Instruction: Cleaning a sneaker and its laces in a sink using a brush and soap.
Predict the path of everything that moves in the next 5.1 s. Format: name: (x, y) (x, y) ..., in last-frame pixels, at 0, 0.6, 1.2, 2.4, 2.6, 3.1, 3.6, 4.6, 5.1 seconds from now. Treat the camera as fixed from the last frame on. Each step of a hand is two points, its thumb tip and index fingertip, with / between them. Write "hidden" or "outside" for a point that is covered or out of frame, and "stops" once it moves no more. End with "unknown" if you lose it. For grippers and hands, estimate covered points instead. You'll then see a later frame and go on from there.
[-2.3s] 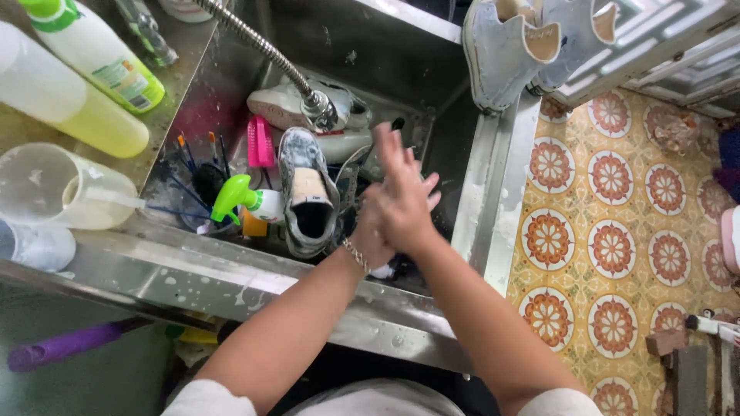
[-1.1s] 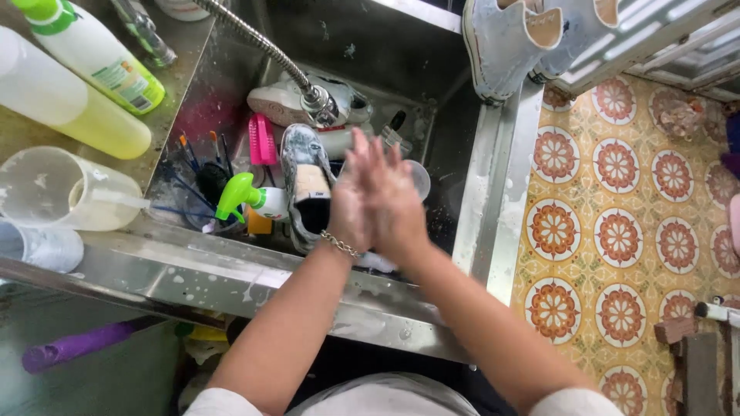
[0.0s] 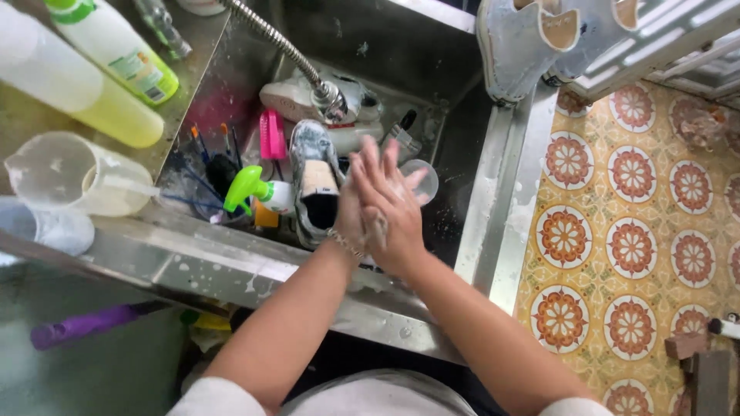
bunch of white shoelaces: hidden hidden hidden (389, 149) (392, 147) (350, 170) (332, 150) (345, 101) (355, 173)
white low-top sneaker: (298, 99) (298, 99) (298, 99) (298, 99) (298, 99) (298, 99) (298, 99) (317, 98) (335, 99)
chrome faucet handle: hidden hidden hidden (159, 17) (154, 16) (156, 1) stops
left hand: (356, 151)/(383, 130) (372, 154)/(375, 133) (377, 150)/(408, 139) (233, 37)/(206, 35) (223, 50)/(206, 24) (284, 101)/(335, 107) (274, 132)/(309, 123) (282, 106)/(329, 115) (296, 106)/(329, 105)
right hand: (365, 211)/(353, 165) (384, 196)/(378, 147) (392, 160)/(393, 115) (384, 133)/(380, 121) (387, 121)/(381, 117) (354, 149)/(344, 147) (341, 128)/(343, 163) (337, 109)/(335, 99) (350, 158)/(355, 168)

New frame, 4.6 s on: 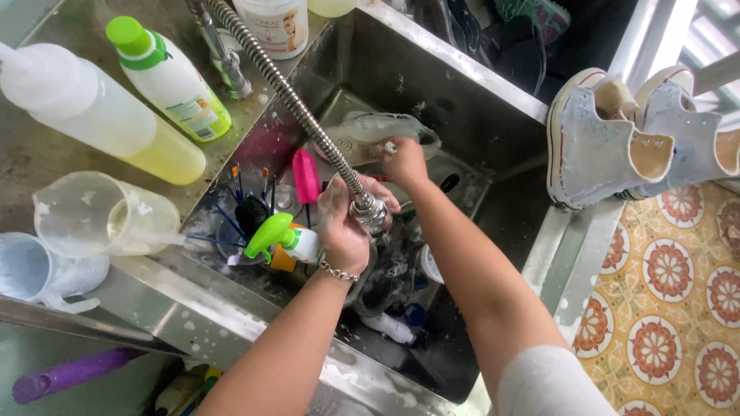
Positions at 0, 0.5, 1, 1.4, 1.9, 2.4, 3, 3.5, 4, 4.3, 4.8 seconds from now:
bunch of white shoelaces: (391, 148) (389, 239) (447, 247) (406, 224) (395, 223) (350, 233) (304, 225) (338, 260) (397, 248) (406, 242) hidden
white low-top sneaker: (364, 142) (385, 159) stops
left hand: (336, 177)/(381, 191) (349, 178)/(383, 181) (338, 181)/(376, 163) (378, 197)/(422, 185) (392, 199)/(394, 227) (343, 200)/(347, 193) (187, 208)/(290, 169) (299, 248)/(320, 196) (378, 253)/(353, 207) (346, 233)/(349, 202) (397, 203)/(399, 182)
right hand: (381, 154)/(381, 144) (388, 223)/(391, 234) (504, 224)/(442, 188) (472, 216)/(466, 170) (464, 204)/(451, 185) (458, 197)/(442, 186) (450, 190)/(429, 184) (432, 214)/(402, 199) (431, 219)/(410, 201) (446, 219)/(419, 195) (397, 204)/(389, 190)

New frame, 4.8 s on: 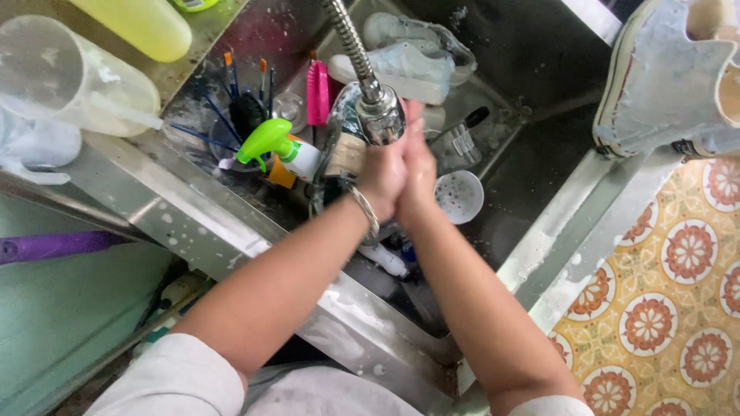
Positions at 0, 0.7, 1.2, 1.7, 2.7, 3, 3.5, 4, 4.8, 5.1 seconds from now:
bunch of white shoelaces: hidden hidden (369, 156) (437, 147) (470, 187) (460, 156) (467, 165) (475, 166) (448, 178) (438, 182)
left hand: (408, 125)/(416, 102) (389, 90)/(404, 78) (309, 113)/(336, 112) (387, 121)/(411, 117) (427, 118)/(458, 136) (422, 106)/(473, 96) (438, 130)/(459, 108) (442, 124)/(476, 104) (446, 135)/(465, 114) (449, 120)/(456, 141)
right hand: (408, 127)/(403, 113) (408, 127)/(391, 125) (373, 150)/(379, 115) (454, 110)/(433, 145) (500, 187)/(467, 140) (548, 148)/(469, 108) (487, 165)/(484, 128) (544, 162)/(497, 118) (448, 175)/(482, 114) (455, 196)/(488, 162)

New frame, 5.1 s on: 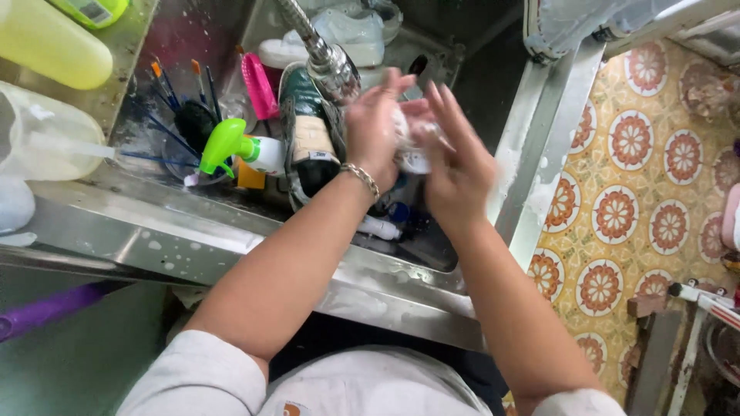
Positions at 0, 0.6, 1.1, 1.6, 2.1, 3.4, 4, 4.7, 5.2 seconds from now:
bunch of white shoelaces: (407, 133) (400, 122) (413, 101) (442, 145) (443, 139) (406, 139) (407, 124) hidden hidden
small white soap bottle: (379, 228) (388, 211) (396, 196) (520, 111) (507, 112) (391, 211) stops
left hand: (399, 71)/(411, 91) (401, 73)/(419, 80) (417, 89)/(427, 81) (396, 87)/(455, 121) (398, 103)/(454, 118) (374, 71)/(406, 140) (414, 114)/(439, 99) (387, 110)/(428, 98) (408, 118)/(434, 114)
right hand: (427, 139)/(448, 96) (354, 230)/(363, 227) (395, 211)/(398, 201) (584, 90)/(563, 74) (535, 86)/(532, 102) (435, 169)/(449, 150) (420, 107)/(416, 49) (398, 151)/(401, 93) (408, 135)/(413, 68)

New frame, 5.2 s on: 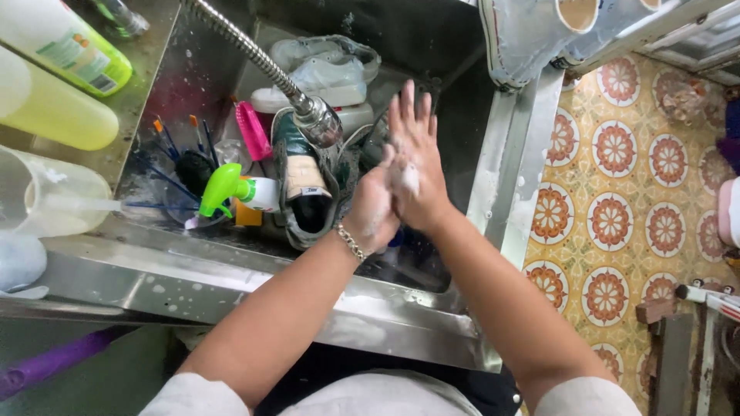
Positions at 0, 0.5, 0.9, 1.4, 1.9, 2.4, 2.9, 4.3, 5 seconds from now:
bunch of white shoelaces: hidden hidden hidden (406, 147) hidden hidden hidden (389, 234) (389, 234)
dark green sneaker with beige tongue: (303, 176) (303, 176) (303, 176) (303, 176) (303, 176) (303, 176) (303, 176) (307, 198) (349, 121)
left hand: (389, 151)/(412, 146) (354, 133)/(403, 124) (391, 153)/(381, 120) (381, 144)/(392, 141) (405, 144)/(422, 145) (387, 136)/(410, 134) (341, 146)/(326, 140) (301, 187)/(291, 173) (315, 131)/(317, 144)
right hand: (388, 167)/(388, 108) (371, 195)/(370, 147) (412, 128)/(412, 135) (419, 124)/(409, 133) (414, 148)/(409, 116) (371, 179)/(384, 127) (382, 214)/(391, 199) (353, 155)/(352, 160) (351, 129)/(364, 106)

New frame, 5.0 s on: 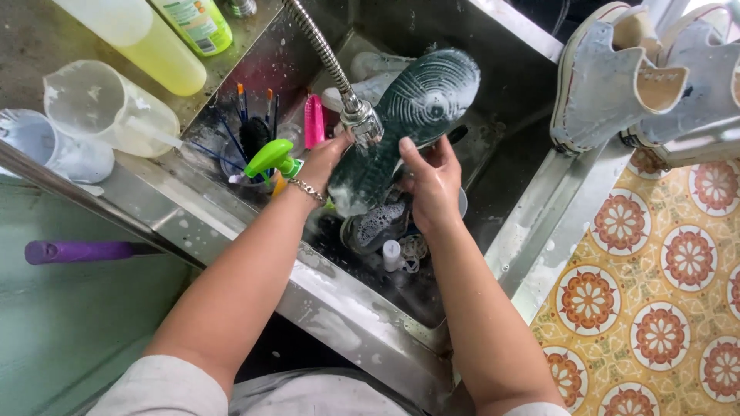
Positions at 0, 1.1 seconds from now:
dark green sneaker with beige tongue: (401, 131) (375, 159)
left hand: (368, 132)/(367, 145) (345, 148)/(363, 163)
right hand: (400, 139)/(421, 122) (386, 161)/(396, 155)

